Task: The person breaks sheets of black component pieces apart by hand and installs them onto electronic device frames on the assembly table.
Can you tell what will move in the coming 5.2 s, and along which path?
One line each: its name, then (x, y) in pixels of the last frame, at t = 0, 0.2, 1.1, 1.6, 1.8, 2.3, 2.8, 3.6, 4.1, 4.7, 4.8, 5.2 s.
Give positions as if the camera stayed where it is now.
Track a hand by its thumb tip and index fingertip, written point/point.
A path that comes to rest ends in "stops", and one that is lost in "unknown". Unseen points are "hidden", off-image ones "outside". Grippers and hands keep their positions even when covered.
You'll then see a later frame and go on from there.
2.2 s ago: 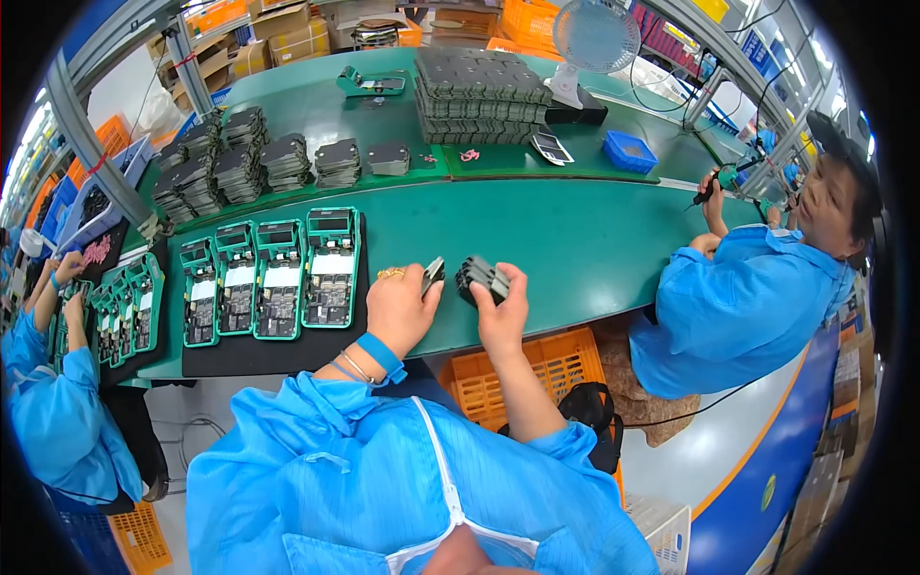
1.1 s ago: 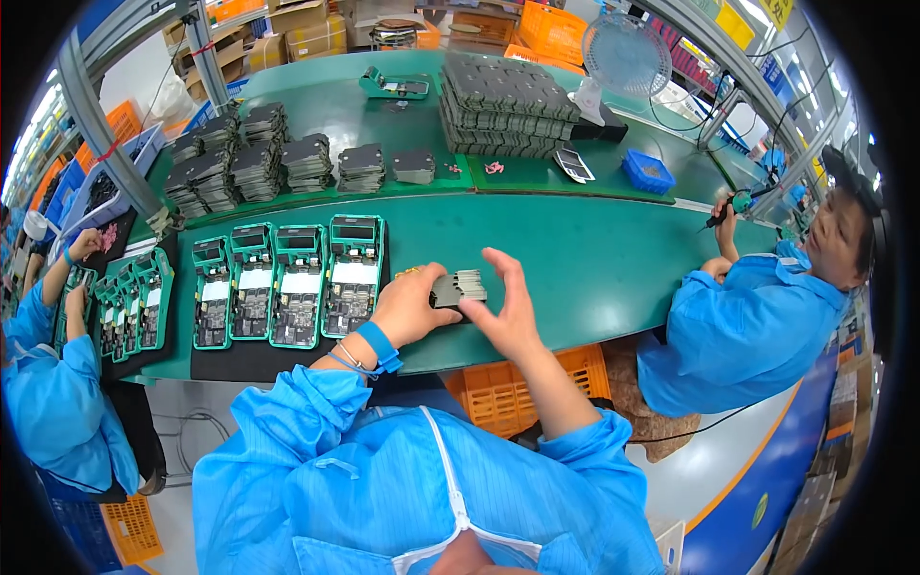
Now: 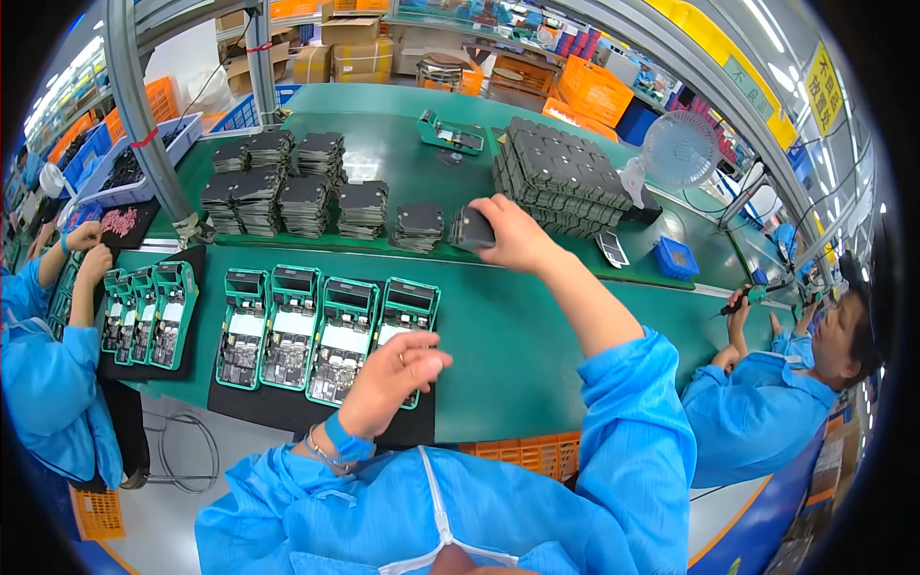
handful of black plates: hidden hidden (402, 424) (368, 443) (332, 442) (321, 435) (281, 429) (260, 420) (247, 422) (215, 420) (213, 423) (198, 416)
black cover plate: hidden hidden hidden hidden hidden hidden (338, 377) hidden hidden (315, 378) stops
black cover plate: hidden hidden hidden hidden hidden hidden hidden (284, 384) (282, 363) hidden hidden hidden
left hand: (433, 362)/(436, 338) (407, 389)/(411, 362) (371, 390)/(424, 394) (355, 445)/(383, 425) (327, 449)/(358, 429) (313, 436)/(344, 418) (269, 423)/(301, 410) (255, 415)/(280, 401) (240, 426)/(259, 403) (211, 417)/(226, 401) (210, 421)/(225, 405) (196, 418)/(206, 401)
right hand: (483, 255)/(473, 212) (479, 245)/(473, 202) (416, 456)/(388, 397) (413, 463)/(393, 436) (417, 402)/(404, 379) (399, 416)/(387, 386) (367, 400)/(349, 373) (317, 405)/(295, 378) (313, 386)/(292, 365) (261, 380)/(247, 353) stops

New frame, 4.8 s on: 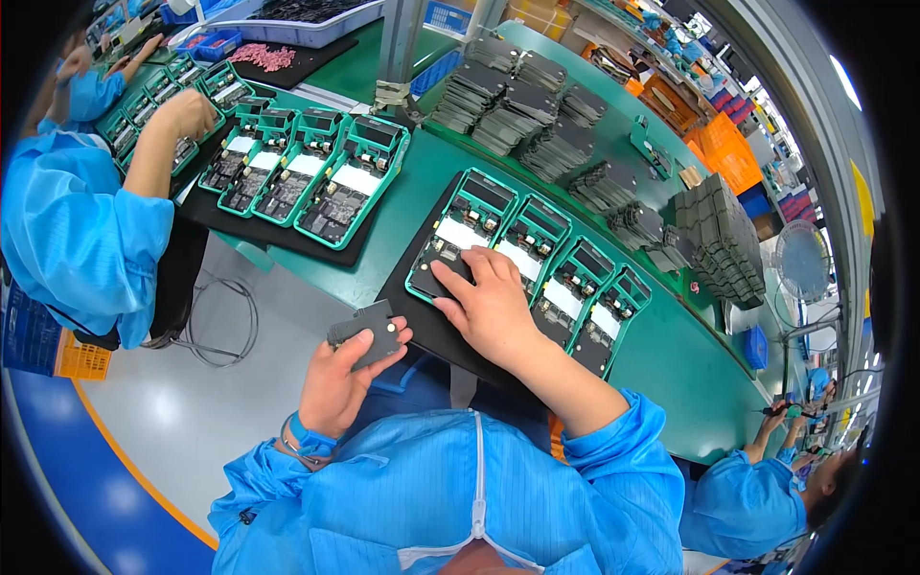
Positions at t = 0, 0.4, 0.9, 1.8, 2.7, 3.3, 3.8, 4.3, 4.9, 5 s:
handful of black plates: (364, 333) (349, 319) (344, 309) (361, 283) (520, 391) (396, 384) (339, 366) (192, 252) (284, 288) (285, 286)
black mat with four green device frames: (528, 279) (528, 279) (528, 279) (522, 275) (662, 370) (647, 346) stops
black mat with four green device frames: (295, 175) (295, 175) (295, 175) (295, 175) (295, 175) (295, 175) (295, 173) (312, 174) stops
black cover plate: (591, 351) (591, 351) (591, 351) (608, 360) (702, 431) hidden hidden hidden (545, 383) (545, 383)
black cover plate: (551, 325) (551, 325) (551, 325) (571, 342) (694, 420) hidden hidden hidden (515, 348) (515, 348)
black cover plate: hidden hidden (497, 301) (529, 302) (684, 400) hidden hidden hidden (495, 306) (495, 306)
black cover plate: (437, 276) (436, 276) (442, 280) (468, 270) (668, 381) hidden hidden hidden (467, 275) (467, 275)
left hand: (367, 331)/(386, 315) (351, 323)/(363, 303) (347, 311)/(363, 290) (353, 279)/(373, 250) (525, 394)/(534, 378) (396, 394)/(412, 362) (335, 377)/(351, 345) (185, 255)/(210, 240) (281, 275)/(310, 286) (281, 270)/(311, 284)
right hand: (444, 302)/(439, 266) (440, 307)/(435, 269) (416, 416)/(400, 391) (522, 351)/(478, 361) (661, 433)/(650, 434) (433, 277)/(418, 270) (379, 217)/(377, 220) (428, 259)/(419, 263) (283, 334)/(295, 295) (294, 333)/(302, 289)

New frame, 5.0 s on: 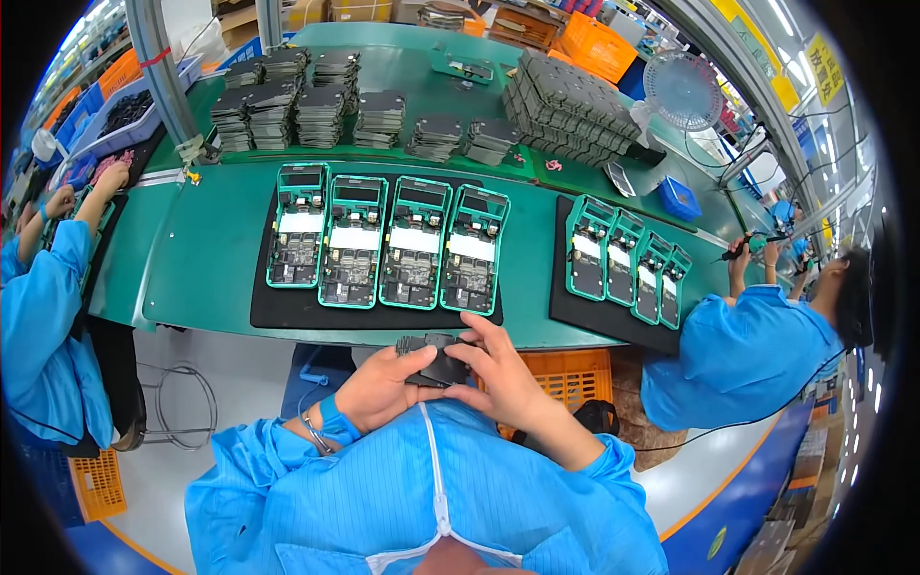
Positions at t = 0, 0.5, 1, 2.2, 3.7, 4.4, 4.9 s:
handful of black plates: (430, 361) (401, 351) (397, 345) (325, 345) (242, 349) (221, 316) (220, 323)
black cover plate: hidden hidden hidden hidden hidden (445, 283) (421, 282)
black cover plate: hidden hidden hidden (389, 314) hidden (403, 278) (360, 279)
left hand: (430, 348)/(451, 346) (392, 348)/(422, 337) (389, 340)/(409, 327) (317, 335)/(345, 321) (230, 343)/(250, 329) (207, 314)/(231, 290) (205, 319)/(225, 301)
right hand: (452, 394)/(451, 354) (475, 314)/(460, 291) (432, 374)/(411, 335) (382, 336)/(358, 305) (324, 296)/(303, 269) (387, 330)/(353, 334) (385, 310)/(359, 329)

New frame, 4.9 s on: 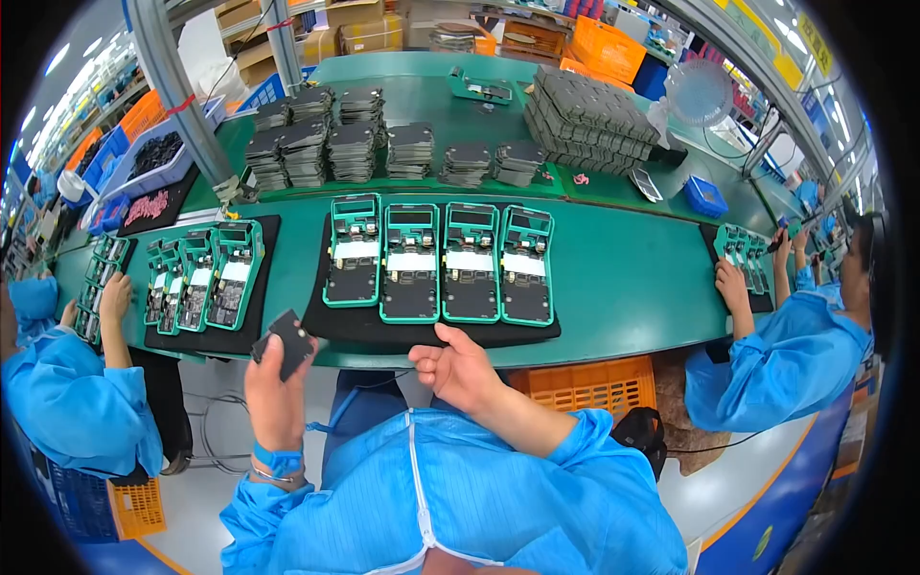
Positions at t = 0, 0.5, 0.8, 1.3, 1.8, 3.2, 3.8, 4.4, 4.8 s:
handful of black plates: (285, 344) (444, 336) (422, 344) (351, 394) (306, 418) (229, 375) (223, 376) hidden hidden
black mat with four green device frames: (437, 272) (582, 271) (621, 260) (608, 263) stops
black cover plate: (526, 302) (648, 304) (672, 292) (676, 313) stops
black cover plate: (470, 298) (603, 296) (639, 287) (653, 304) stops
black cover plate: (410, 299) (553, 290) (599, 283) (626, 298) stops
black cover plate: (352, 283) (492, 273) (552, 270) (591, 276) stops
left hand: (270, 340)/(288, 323) (437, 330)/(451, 320) (416, 335)/(428, 327) (340, 396)/(356, 377) (297, 418)/(310, 397) (220, 364)/(251, 367) (216, 374)/(241, 366) (198, 368)/(230, 369) (204, 377)/(231, 378)
right hand: (442, 325)/(418, 344) (602, 313)/(580, 323) (645, 314)/(628, 311) (362, 324)/(351, 311) (272, 292)/(278, 304) (287, 362)/(273, 328) (256, 389)/(237, 343) (249, 344)/(232, 318) (246, 342)/(239, 310)

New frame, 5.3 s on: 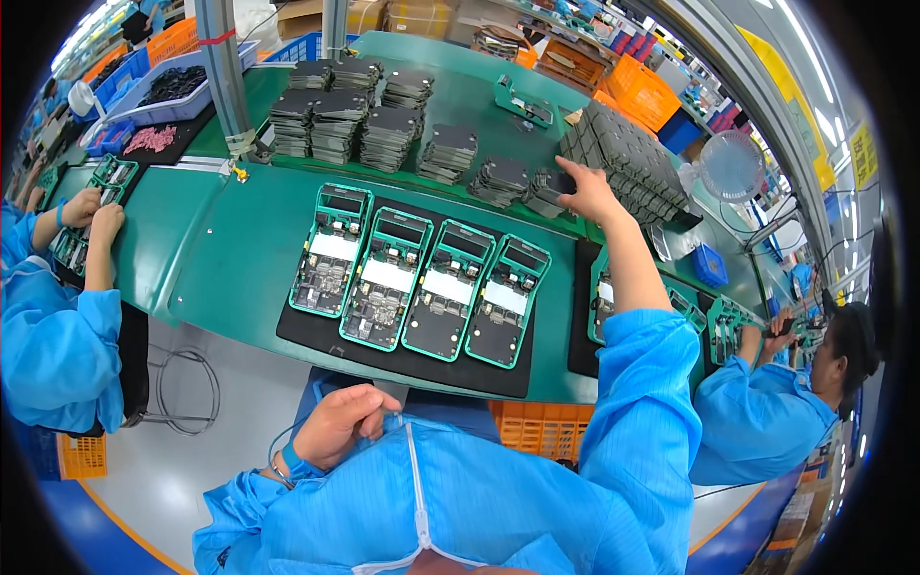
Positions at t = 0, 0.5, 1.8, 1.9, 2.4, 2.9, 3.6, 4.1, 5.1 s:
handful of black plates: (556, 183) (434, 325) (324, 376) (327, 378) (300, 375) (303, 383) (249, 345) (263, 291) (396, 318)
black mat with four green device frames: (414, 290) (414, 290) (414, 290) (414, 290) (414, 290) (414, 290) (420, 289) (423, 287) (511, 305)
black cover plate: (493, 339) (493, 339) (493, 339) (493, 339) (493, 339) (493, 339) (501, 344) (499, 332) (597, 351)
black cover plate: (434, 329) (434, 329) (434, 329) (434, 329) hidden hidden (447, 333) (432, 325) (539, 346)
black cover plate: hidden hidden (380, 309) (380, 309) hidden hidden (390, 322) (366, 314) (472, 337)
black cover plate: hidden hidden hidden hidden (379, 279) (374, 287) (342, 291) (304, 284) (396, 312)
left hand: (376, 398)/(396, 408) (367, 354)/(421, 365) (306, 376)/(335, 350) (310, 376)/(336, 354) (286, 368)/(315, 352) (289, 375)/(317, 357) (239, 344)/(257, 316) (249, 282)/(270, 262) (389, 305)/(400, 289)
right hand: (561, 204)/(559, 161) (463, 348)/(439, 292) (372, 397)/(347, 355) (369, 402)/(342, 368) (369, 309)/(350, 286) (361, 327)/(344, 298) (417, 405)/(411, 394) (471, 389)/(472, 370) (591, 398)/(595, 385)

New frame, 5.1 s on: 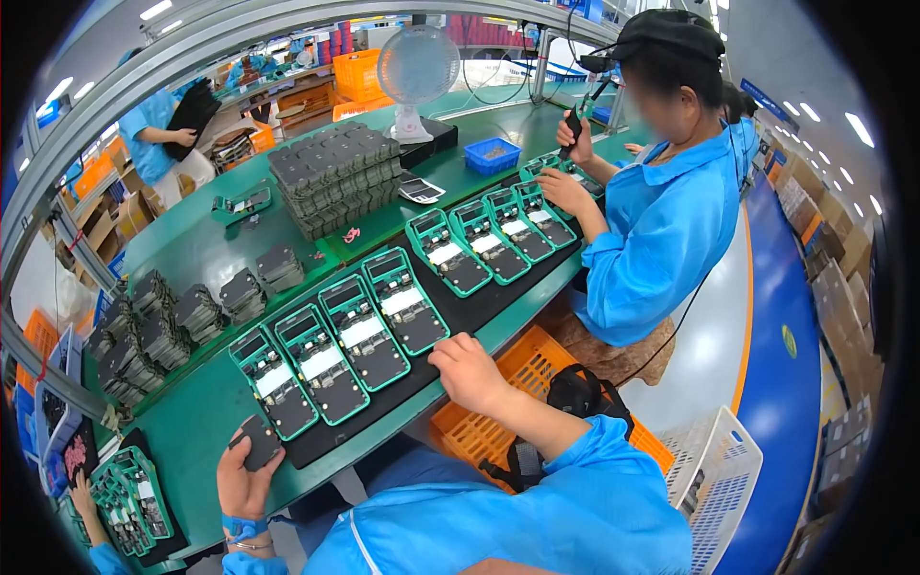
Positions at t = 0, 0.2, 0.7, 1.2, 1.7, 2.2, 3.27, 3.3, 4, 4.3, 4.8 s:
handful of black plates: (254, 443) (257, 443) (245, 553) outside outside (210, 572) (223, 558) (223, 558) (221, 557) (212, 547) (208, 552)
black mat with four green device frames: (342, 349) (345, 347) (364, 329) stops
black mat with four green device frames: (129, 500) (129, 500) (129, 500) (135, 509) (148, 503) (166, 494) stops
black cover plate: (379, 364) (384, 358) (403, 348) stops
black cover plate: (336, 395) (345, 393) (375, 365) stops
black cover plate: (292, 414) (296, 410) (333, 374) stops
left hand: (241, 442)/(244, 424) (244, 445)/(248, 424) (233, 561)/(235, 537) outside outside/(234, 563) outside/(206, 555) (212, 558)/(221, 540) (213, 558)/(221, 540) (211, 556)/(218, 537) (198, 548)/(208, 531) (195, 554)/(204, 536)
right hand: (443, 373)/(433, 364) (433, 371)/(425, 363) (249, 498)/(241, 487) (172, 500)/(179, 505) (194, 477)/(200, 478) (250, 480)/(257, 472) (243, 507)/(222, 495) (243, 507)/(222, 495) (245, 559)/(209, 545) (215, 520)/(192, 508) (216, 519)/(195, 506)

